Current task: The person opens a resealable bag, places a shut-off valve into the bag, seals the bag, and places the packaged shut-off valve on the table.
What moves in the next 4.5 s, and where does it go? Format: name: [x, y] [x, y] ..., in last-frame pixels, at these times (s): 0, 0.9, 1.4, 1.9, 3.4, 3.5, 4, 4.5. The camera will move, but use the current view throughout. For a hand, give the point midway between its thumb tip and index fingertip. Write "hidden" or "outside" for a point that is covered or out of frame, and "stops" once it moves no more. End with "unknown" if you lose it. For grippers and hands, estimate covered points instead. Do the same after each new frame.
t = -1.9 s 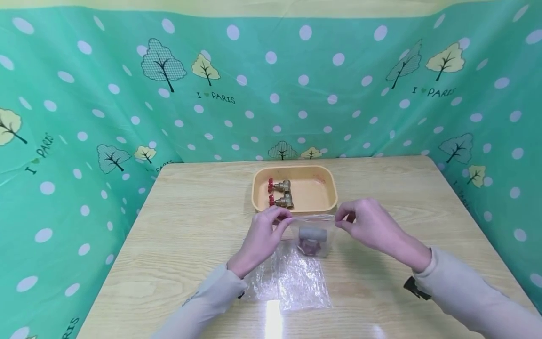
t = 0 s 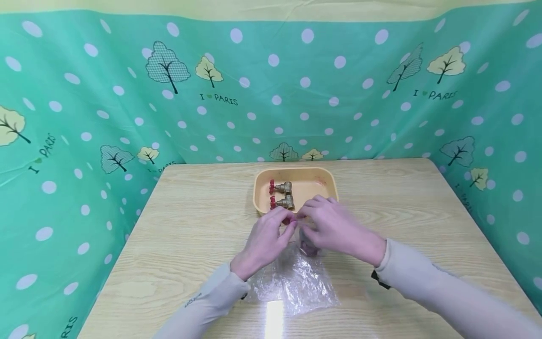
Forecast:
right hand: [297, 225] [298, 225] [299, 225] [301, 224] [309, 224] [309, 224] [312, 224] [314, 224]

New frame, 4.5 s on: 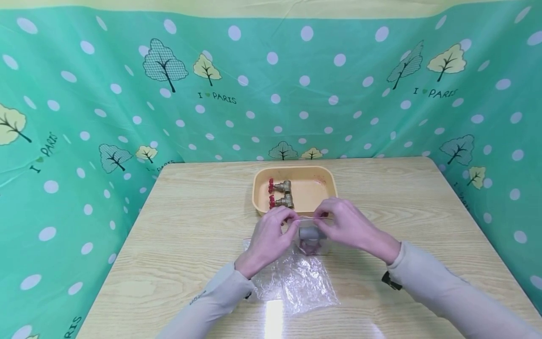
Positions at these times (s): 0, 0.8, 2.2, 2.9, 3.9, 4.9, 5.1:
right hand: [313, 224] [316, 223] [333, 222] [328, 222] [321, 222] [312, 223] [310, 225]

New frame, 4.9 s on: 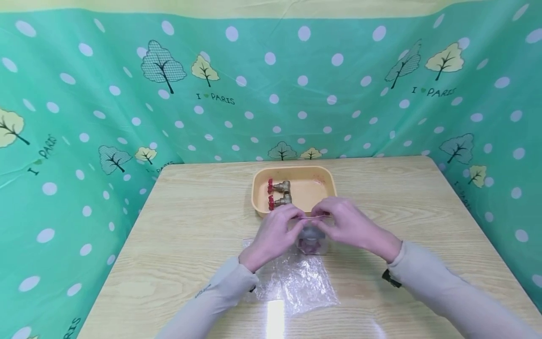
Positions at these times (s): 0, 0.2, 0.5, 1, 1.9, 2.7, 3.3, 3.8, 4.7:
clear resealable bag containing a valve: [311, 238] [310, 239] [311, 238] [311, 239] [312, 235] [338, 223] [353, 212] [362, 202] [358, 189]
left hand: [305, 222] [304, 223] [292, 224] [288, 223] [282, 223] [282, 226] [283, 227] stops
right hand: [310, 223] [309, 225] [312, 225] [311, 226] [316, 225] [346, 214] [362, 201] [372, 189] [368, 175]

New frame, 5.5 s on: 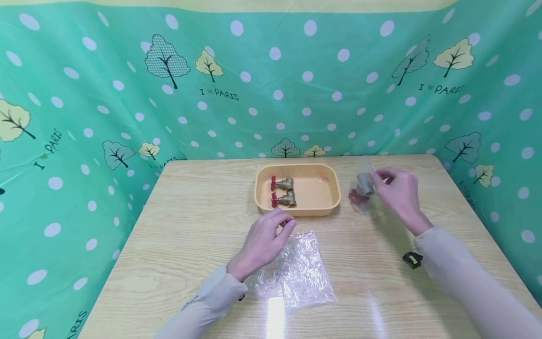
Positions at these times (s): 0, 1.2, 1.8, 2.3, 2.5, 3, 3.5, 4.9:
empty clear resealable bag: [305, 268] [305, 268] [300, 274] [300, 273] [298, 271] [298, 266] [300, 253] [299, 242]
left hand: [293, 226] [279, 247] [275, 267] [280, 265] [284, 259] [285, 255] [290, 236] [299, 227]
right hand: [372, 172] [304, 234] [301, 243] [305, 242] [306, 241] [308, 236] [311, 230] [301, 230]

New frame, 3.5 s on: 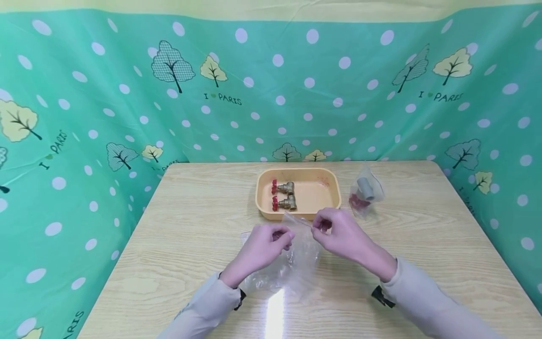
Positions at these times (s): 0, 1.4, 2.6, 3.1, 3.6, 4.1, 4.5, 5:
empty clear resealable bag: [301, 255] [300, 243] [298, 246] [299, 242] stops
left hand: [291, 239] [300, 230] [301, 237] [302, 238] [299, 240] [302, 238] [293, 236] [298, 226]
right hand: [312, 233] [302, 233] [297, 238] [299, 239] [304, 240] [303, 237] [313, 236] [320, 234]

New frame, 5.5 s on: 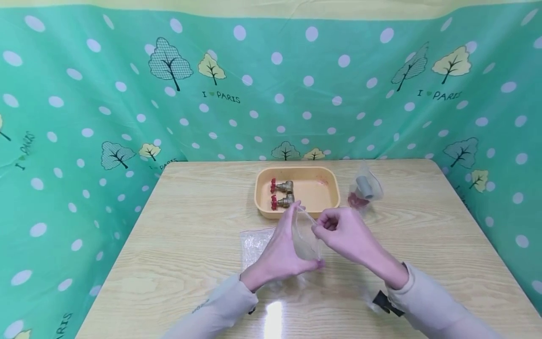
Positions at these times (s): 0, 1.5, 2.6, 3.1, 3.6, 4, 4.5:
empty clear resealable bag: [307, 239] [301, 232] [291, 233] stops
left hand: [309, 232] [303, 229] [297, 227] stops
right hand: [315, 232] [295, 249] [297, 176] [289, 178] [286, 189] [291, 190] [292, 190]

